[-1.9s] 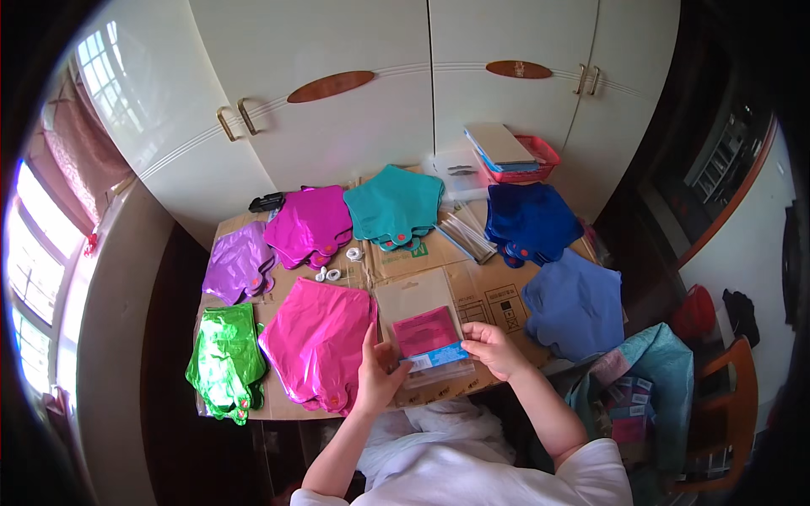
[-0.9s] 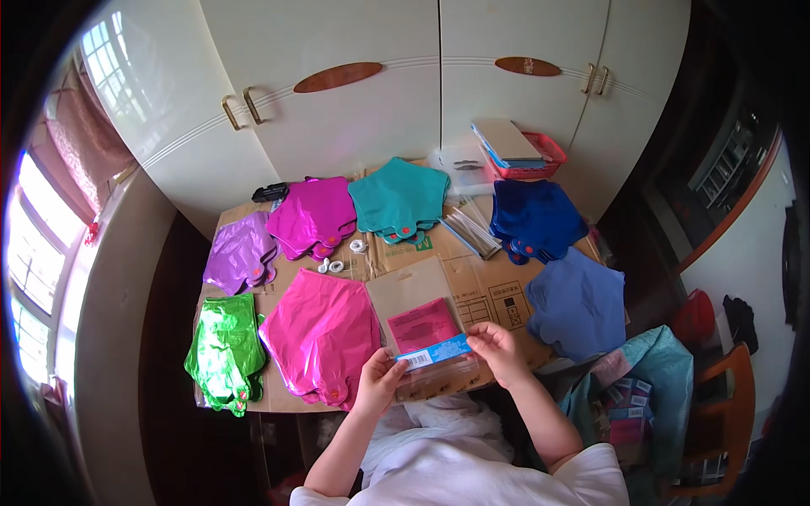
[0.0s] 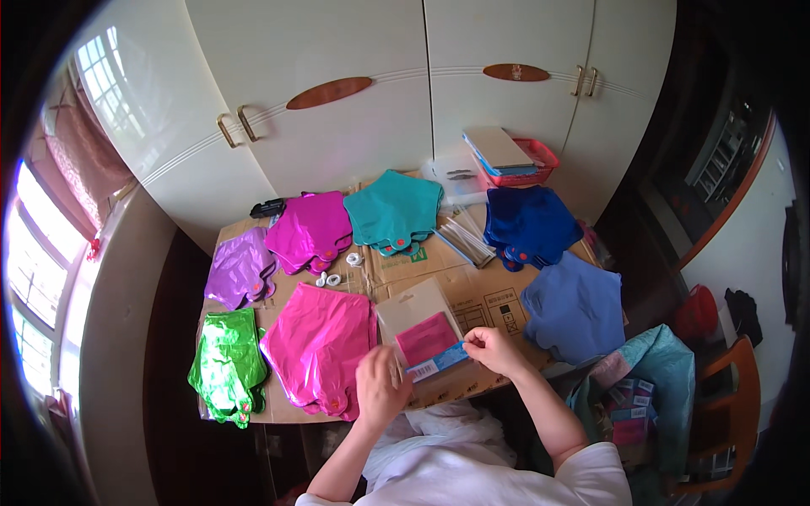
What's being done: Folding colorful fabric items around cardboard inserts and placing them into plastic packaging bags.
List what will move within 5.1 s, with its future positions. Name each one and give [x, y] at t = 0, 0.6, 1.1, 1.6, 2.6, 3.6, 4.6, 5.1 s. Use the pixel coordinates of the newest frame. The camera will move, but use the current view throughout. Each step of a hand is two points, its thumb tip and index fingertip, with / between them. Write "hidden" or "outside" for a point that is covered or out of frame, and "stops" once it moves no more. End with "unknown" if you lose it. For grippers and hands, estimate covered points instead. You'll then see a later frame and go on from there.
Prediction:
clear plastic package with cardboard insert and pink item: [421, 331] [421, 329] [421, 331] [420, 330] [424, 332] [423, 334] [425, 345] [427, 353]
left hand: [405, 368]/[390, 345] [433, 370]/[429, 359] [429, 369]/[428, 363] [428, 373]/[428, 364] [425, 378]/[429, 366] [430, 385]/[434, 373] [405, 400]/[404, 398] [405, 424]/[411, 400]
right hand: [462, 345]/[464, 346] [474, 256]/[481, 255] [500, 359]/[492, 343] [468, 398]/[460, 386] [463, 360]/[464, 345] [432, 334]/[419, 324] [432, 344]/[418, 335] [458, 383]/[452, 369]

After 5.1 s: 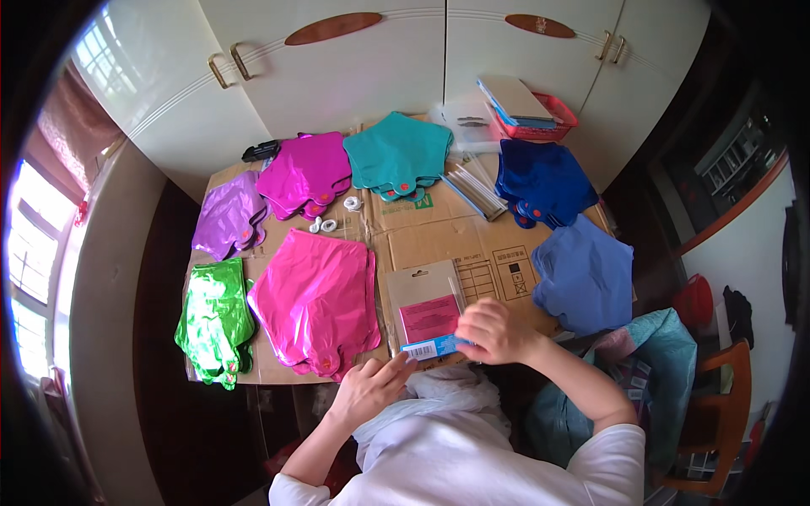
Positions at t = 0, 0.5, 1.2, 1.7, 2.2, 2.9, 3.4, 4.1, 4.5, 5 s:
clear plastic package with cardboard insert and pink item: [428, 311] [429, 312] [428, 312] [424, 305] [422, 311] [642, 409] hidden hidden hidden hidden
pink star-shaped foil sheet: [314, 297] [314, 297] [314, 297] [314, 297] [314, 297] [314, 297] [314, 297] [309, 295] [302, 296] [345, 231]
left hand: [401, 388]/[408, 362] [403, 372]/[409, 361] [405, 352]/[389, 354] [406, 347]/[392, 345] [385, 345]/[394, 345] [408, 329]/[428, 328] [344, 408]/[347, 402] [311, 405]/[314, 403] [256, 388]/[249, 379] [317, 359]/[288, 325]
right hand: [460, 347]/[456, 331] [472, 363]/[468, 348] [460, 341]/[473, 312] [446, 343]/[449, 319] [462, 349]/[444, 353] [613, 388]/[612, 364] outside [307, 359]/[301, 350] [306, 343]/[312, 339] [405, 230]/[399, 229]

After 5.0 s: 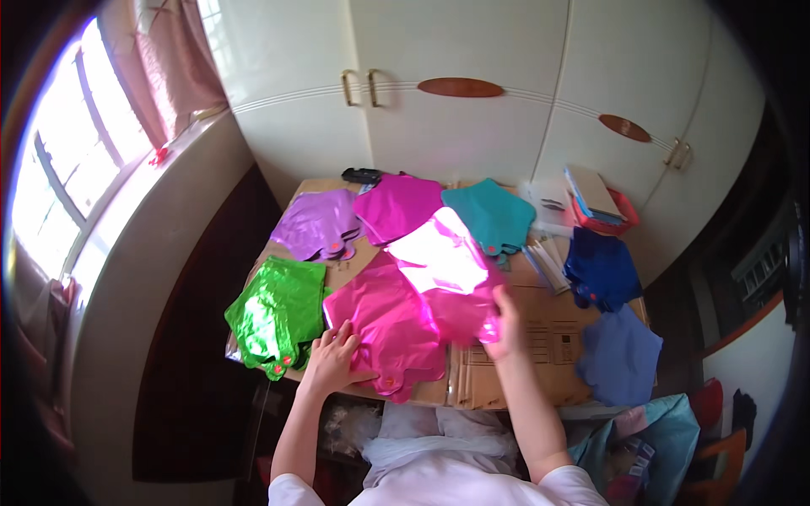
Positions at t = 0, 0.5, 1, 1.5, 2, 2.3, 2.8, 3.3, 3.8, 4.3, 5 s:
pink star-shaped foil sheet: [449, 272] [509, 327] stops
bunch of star-shaped foil sheets with light blue top sheet: [620, 355] [620, 355] [620, 355] [627, 357] [627, 355] [666, 384] [656, 273] [605, 263] [608, 255] [682, 278] [499, 206]
left hand: [374, 376]/[356, 338] [457, 349]/[464, 319] [478, 361]/[490, 333] [569, 363]/[589, 334] [579, 364]/[597, 351] [579, 369]/[597, 362] [583, 380]/[593, 358] [556, 299]/[560, 286] [564, 285]/[571, 275] [569, 283]/[569, 281] [467, 293]/[468, 275]
right hand: [495, 286]/[489, 283] [475, 382]/[475, 373] [589, 346]/[601, 343] [592, 345]/[596, 349] [618, 351]/[619, 356] [695, 395]/[694, 398] [611, 278]/[608, 278] [572, 274]/[576, 275] [593, 264]/[593, 272] [711, 273]/[707, 274] [469, 234]/[472, 236]

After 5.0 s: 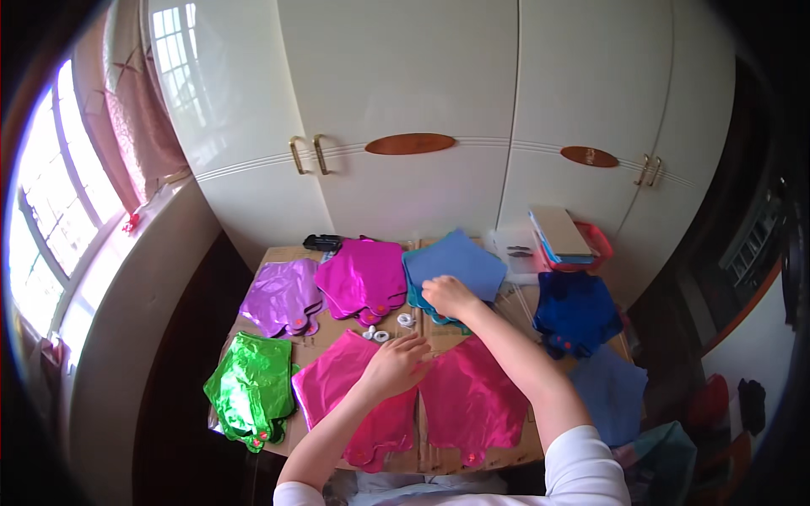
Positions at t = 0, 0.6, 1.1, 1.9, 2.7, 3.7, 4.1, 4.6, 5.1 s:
bunch of star-shaped foil sheets with light blue top sheet: [457, 266] [445, 265] [446, 259] [445, 264] [467, 169] [377, 269] [380, 244] [281, 218] [285, 292]
left hand: [428, 364]/[427, 345] [417, 332]/[411, 324] [441, 329]/[440, 316] [421, 311]/[420, 286] [434, 318]/[426, 306] [354, 321]/[345, 303] [367, 321]/[358, 309] [346, 331]/[338, 319] [274, 347]/[267, 345]
right hand: [430, 297]/[433, 299] [432, 302]/[436, 302] [433, 282]/[434, 282] [423, 295]/[435, 296] [449, 207]/[445, 205] [357, 301]/[363, 297] [417, 217]/[421, 221] [282, 261]/[288, 260] [285, 334]/[289, 331]

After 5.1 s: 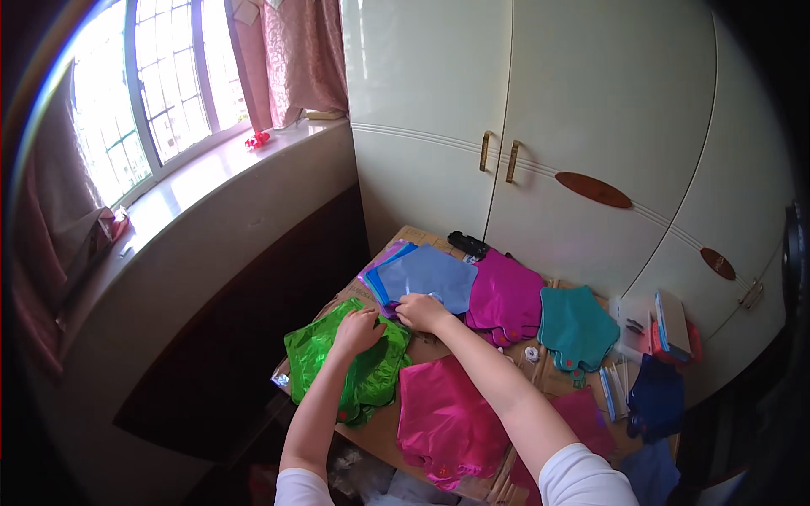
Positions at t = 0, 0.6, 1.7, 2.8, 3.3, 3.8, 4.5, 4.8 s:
bunch of star-shaped foil sheets with light blue top sheet: [427, 278] [429, 277] [375, 359] [386, 359] [515, 275] [591, 430] [558, 448] [559, 446]
left hand: [386, 326]/[377, 320] [395, 321]/[389, 309] [304, 377]/[303, 370] [320, 386]/[316, 382] [326, 388]/[316, 381] [504, 433]/[513, 421] [509, 437]/[517, 434] [529, 433]/[533, 425]
right hand: [401, 317]/[404, 315] [402, 293]/[409, 291] [328, 395]/[331, 396] [330, 372]/[333, 371] [539, 264]/[542, 255] [539, 482]/[543, 482] [559, 485]/[591, 465] [558, 483]/[588, 461]

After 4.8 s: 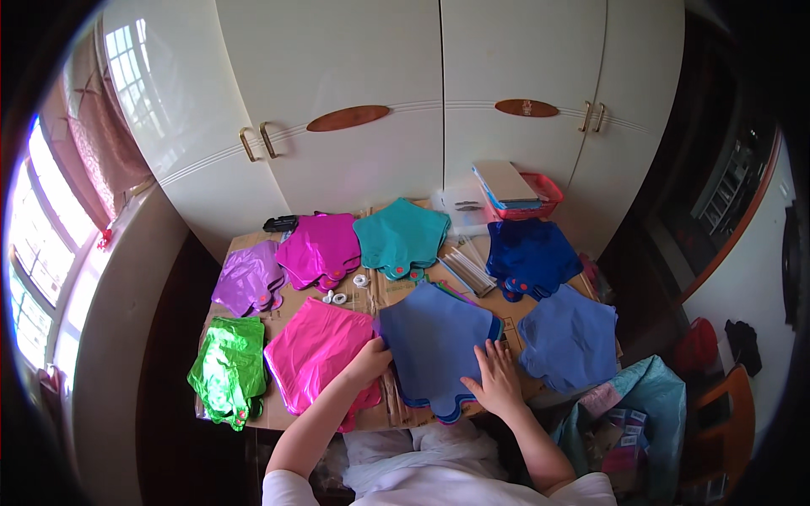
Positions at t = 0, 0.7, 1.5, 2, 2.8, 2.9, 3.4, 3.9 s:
bunch of star-shaped foil sheets with light blue top sheet: [438, 345] [430, 355] [431, 384] [452, 382] [431, 388] [432, 389] [437, 384] [434, 382]
left hand: [399, 348]/[404, 339] [416, 445]/[425, 438] [442, 437]/[447, 441] [428, 446]/[433, 441] [430, 439]/[447, 442] [429, 437]/[446, 441] [434, 433]/[450, 441] [440, 433]/[452, 439]
right hand: [463, 378]/[480, 345] [463, 337]/[475, 312] [464, 363]/[471, 336] [454, 317]/[451, 316] [420, 313]/[427, 320] [420, 314]/[431, 323] [434, 308]/[444, 315] [424, 311]/[437, 317]

